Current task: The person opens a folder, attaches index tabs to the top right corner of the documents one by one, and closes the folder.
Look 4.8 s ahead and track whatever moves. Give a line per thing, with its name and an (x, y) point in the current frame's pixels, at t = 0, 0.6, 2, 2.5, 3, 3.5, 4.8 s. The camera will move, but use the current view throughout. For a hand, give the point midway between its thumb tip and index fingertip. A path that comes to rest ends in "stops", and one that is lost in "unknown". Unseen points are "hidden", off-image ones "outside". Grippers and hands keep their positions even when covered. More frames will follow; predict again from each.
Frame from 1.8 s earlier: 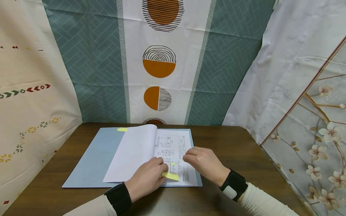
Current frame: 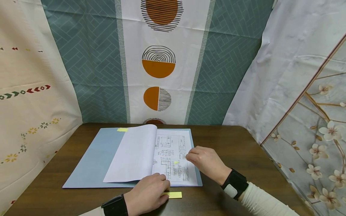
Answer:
yellow index tab: (178, 161) (179, 157) (182, 143) (186, 134) (185, 132) (187, 134) (188, 134)
left hand: (166, 196) (165, 174) (158, 165) stops
right hand: (187, 161) (187, 159) (189, 142) (190, 136) (189, 133) (190, 132) (190, 135)

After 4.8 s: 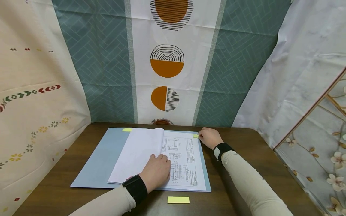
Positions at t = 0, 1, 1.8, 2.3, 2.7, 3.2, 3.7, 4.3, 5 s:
left hand: (167, 169) (167, 169) (188, 147) (194, 144) stops

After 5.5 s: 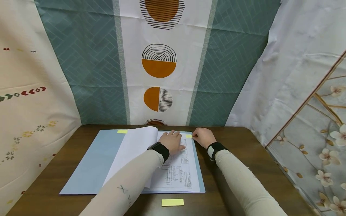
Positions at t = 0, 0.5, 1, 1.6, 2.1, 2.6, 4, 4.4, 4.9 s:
light blue document folder: (135, 154) (135, 154) (135, 154) (135, 154) (135, 154) (135, 154) (139, 159) (140, 157) (144, 155)
left hand: (181, 141) (169, 141) (159, 145) (134, 153) (116, 162) (101, 166) (81, 166) (80, 152) (86, 132)
right hand: (191, 138) (193, 141) (196, 153) (195, 170) (195, 182) (196, 187) (199, 189) stops

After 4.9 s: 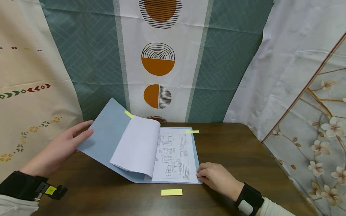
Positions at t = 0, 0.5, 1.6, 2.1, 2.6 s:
light blue document folder: (145, 149) (160, 150) (170, 152) stops
left hand: (90, 127) (122, 132) (163, 161) (164, 163) (164, 164)
right hand: (198, 180) (197, 181) (199, 179) (197, 172) (192, 173)

